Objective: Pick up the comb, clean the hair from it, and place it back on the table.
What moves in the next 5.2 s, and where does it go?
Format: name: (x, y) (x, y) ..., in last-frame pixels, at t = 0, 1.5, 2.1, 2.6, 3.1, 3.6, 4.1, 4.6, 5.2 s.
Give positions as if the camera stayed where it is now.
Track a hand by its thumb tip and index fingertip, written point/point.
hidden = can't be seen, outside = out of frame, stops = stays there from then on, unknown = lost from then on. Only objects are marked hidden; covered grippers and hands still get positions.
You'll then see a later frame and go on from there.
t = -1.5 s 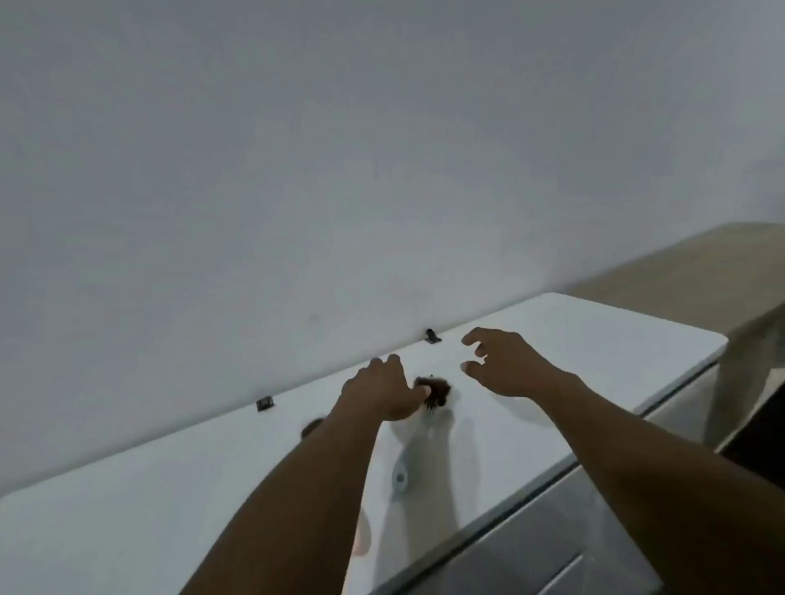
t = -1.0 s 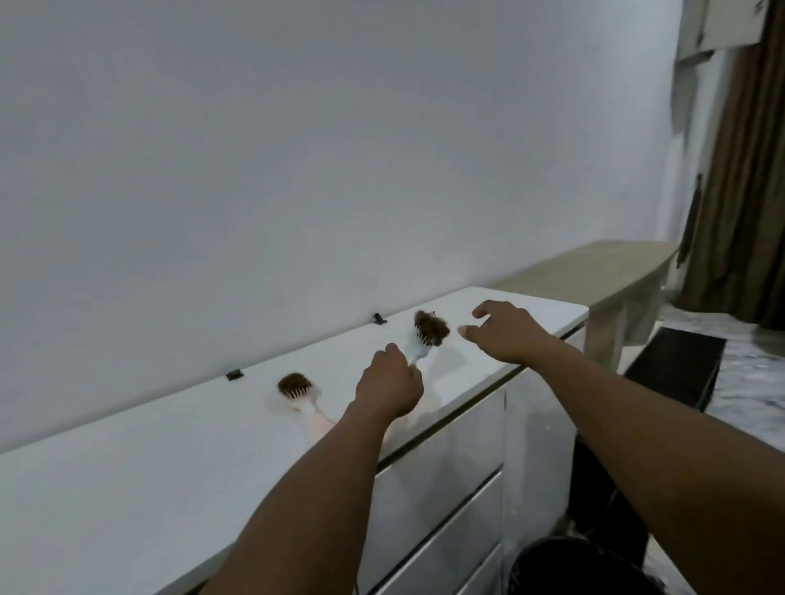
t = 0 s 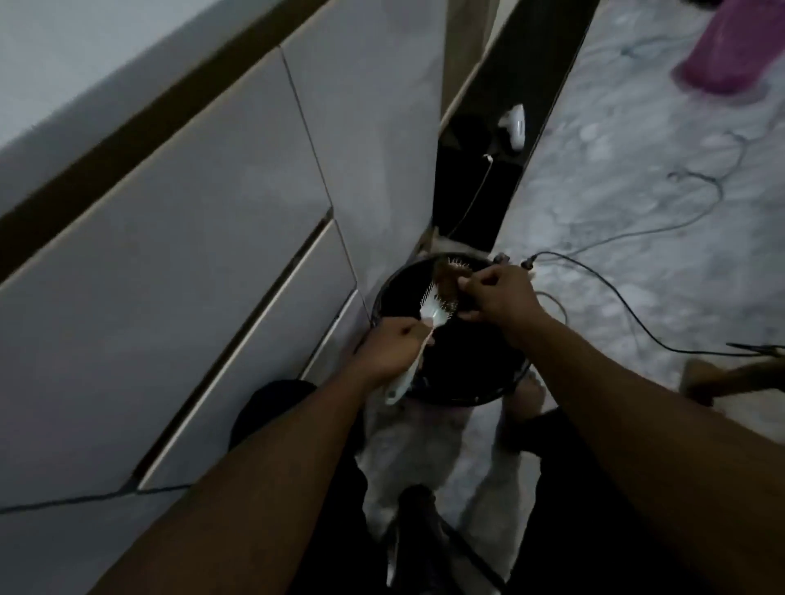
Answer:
light blue hairbrush: (424, 329) (437, 332) (436, 334) (439, 332) (435, 326) (435, 327) (438, 330) (421, 319) (442, 325)
clump of brown hair: (449, 278) (456, 289) (457, 283) (466, 284) (464, 280) (464, 279) (468, 279) (468, 291) (467, 309)
left hand: (428, 318)/(430, 348) (445, 322)/(434, 342) (447, 323)/(434, 340) (448, 324)/(436, 341) (442, 316)/(432, 334) (442, 316)/(432, 334) (446, 319)/(435, 336) (426, 306)/(420, 327) (448, 318)/(431, 333)
right hand: (461, 284)/(466, 293) (451, 283)/(458, 290) (446, 287)/(452, 285) (452, 283)/(458, 283) (446, 293)/(449, 289) (445, 295)/(450, 286) (442, 290)/(451, 289) (459, 306)/(465, 309) (457, 270)/(450, 292)

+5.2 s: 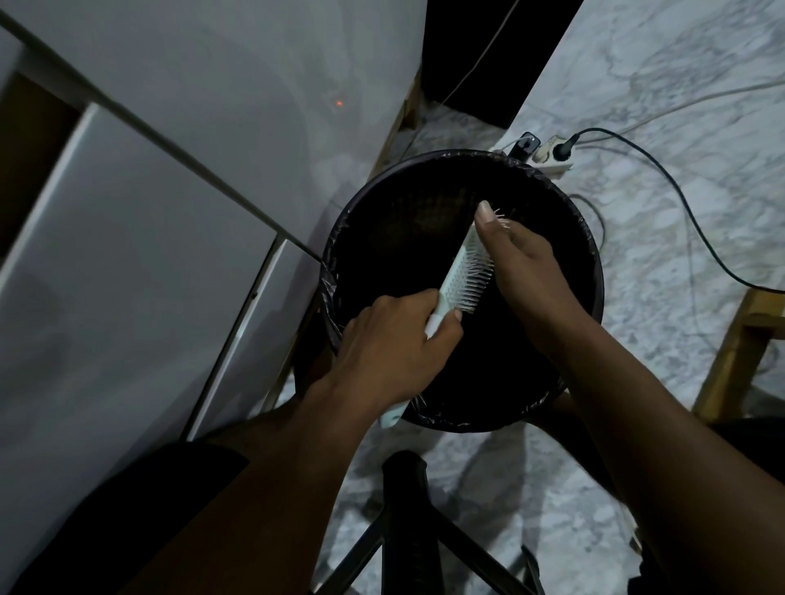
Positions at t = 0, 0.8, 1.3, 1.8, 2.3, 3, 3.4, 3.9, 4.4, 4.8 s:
light blue hairbrush: (444, 313) (404, 297) (443, 316) (455, 324) (435, 321) (431, 319) (439, 333) (421, 320) (385, 325) hidden
clump of brown hair: (490, 278) (485, 323) hidden hidden hidden hidden hidden hidden hidden hidden
left hand: (457, 304)/(427, 336) (418, 278)/(402, 313) (462, 303)/(455, 334) (475, 316)/(450, 353) (456, 302)/(435, 344) (453, 299)/(440, 338) (462, 312)/(446, 352) (438, 303)/(426, 342) (439, 330)/(368, 358) unknown
right hand: (479, 205)/(459, 240) (493, 224)/(516, 285) (459, 241)/(471, 215) (531, 225)/(508, 245) (460, 253)/(465, 241) (436, 259)/(454, 231) (474, 245)/(478, 260) (493, 267)/(494, 268) (509, 262)/(526, 281) unknown

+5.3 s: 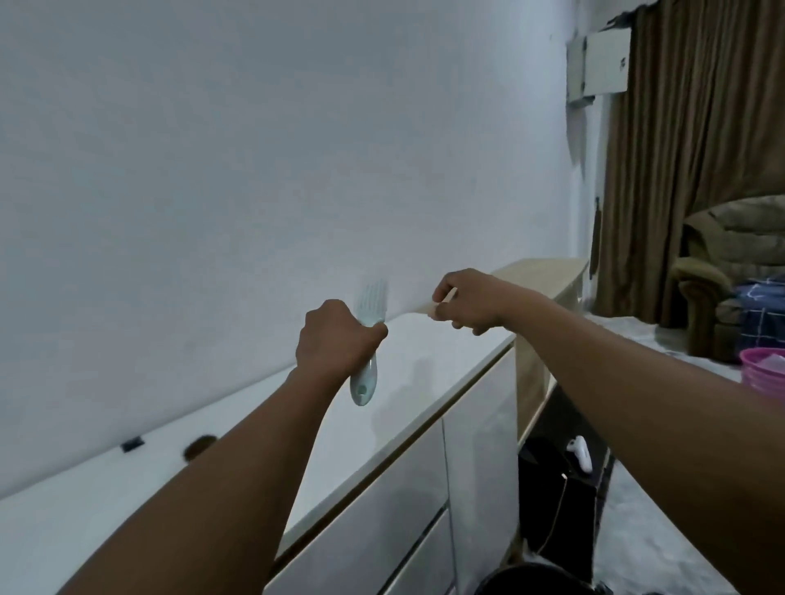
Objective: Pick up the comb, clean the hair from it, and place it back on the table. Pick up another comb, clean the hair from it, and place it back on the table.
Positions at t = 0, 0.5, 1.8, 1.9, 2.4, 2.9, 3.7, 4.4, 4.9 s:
light blue hairbrush: (368, 340) (283, 410) (287, 443) (287, 443) (287, 443) (287, 443) hidden hidden hidden
pink hairbrush: (204, 459) (204, 459) (209, 493) (202, 485) (310, 374) (486, 394) outside outside outside
clump of brown hair: (200, 447) (200, 447) (205, 447) (207, 440) (320, 319) (494, 345) (537, 577) (544, 581) (552, 585)
left hand: (377, 327)/(350, 339) (292, 396)/(272, 401) (216, 476)/(196, 477) (212, 469)/(191, 476) (326, 357)/(312, 370) (503, 385)/(484, 393) outside outside outside
right hand: (430, 312)/(437, 306) (331, 362)/(339, 355) (276, 417)/(288, 412) (274, 416)/(286, 411) (346, 314)/(366, 330) (495, 338)/(507, 343) (550, 575)/(558, 586) (548, 575)/(545, 585) (538, 574)/(551, 589)

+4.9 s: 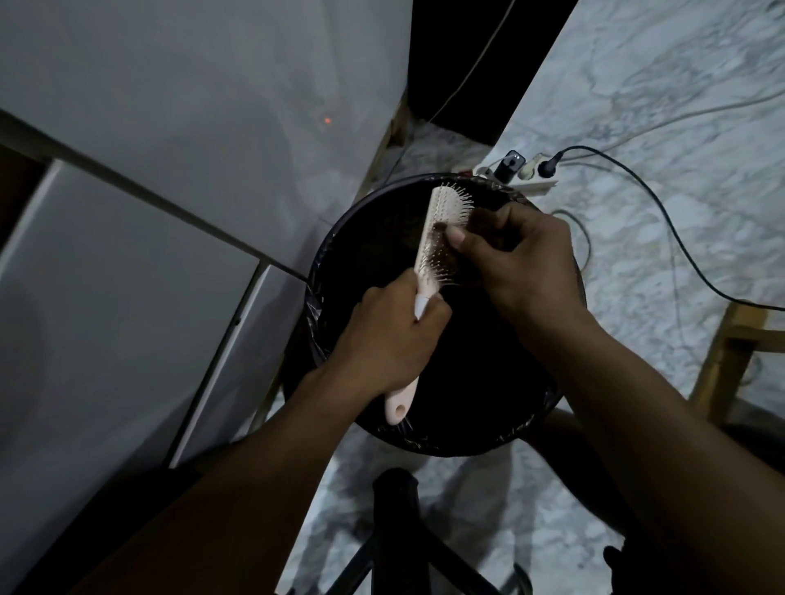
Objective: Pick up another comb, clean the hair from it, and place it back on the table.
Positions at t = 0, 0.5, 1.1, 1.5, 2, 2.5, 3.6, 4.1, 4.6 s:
pink hairbrush: (424, 301) (420, 296) (416, 291) (393, 287) (427, 298) (426, 290) (432, 321) (419, 327) (424, 333)
clump of brown hair: (470, 236) (474, 234) (487, 231) (521, 228) hidden hidden hidden hidden hidden
left hand: (442, 291)/(428, 312) (436, 287)/(420, 311) (433, 280)/(417, 303) (408, 275)/(394, 297) (444, 289)/(439, 301) (449, 282)/(441, 295) (450, 331)/(450, 339) (439, 335)/(433, 348) (446, 344)/(448, 352)
right hand: (445, 227)/(466, 242) (431, 251)/(444, 231) (441, 244)/(452, 233) (479, 248)/(488, 240) (457, 215)/(441, 230) (470, 210)/(471, 279) (495, 221)/(498, 239) (418, 293)/(435, 239) (471, 247)/(479, 255)

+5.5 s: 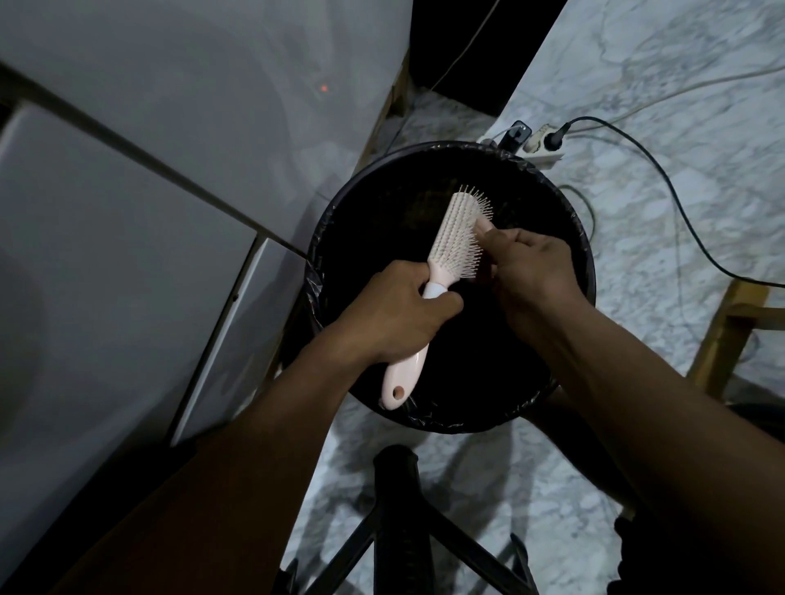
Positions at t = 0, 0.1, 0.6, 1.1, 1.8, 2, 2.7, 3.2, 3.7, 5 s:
pink hairbrush: (434, 293) (432, 291) (428, 293) (430, 300) (396, 300) hidden hidden hidden hidden hidden
left hand: (455, 294)/(446, 306) (450, 292)/(439, 306) (451, 297)/(441, 310) (450, 307)/(443, 312) (432, 299)/(380, 315) unknown
right hand: (476, 221)/(481, 245) (486, 216)/(480, 240) (432, 244)/(468, 204) (504, 204)/(505, 232) (454, 259)/(473, 222) unknown

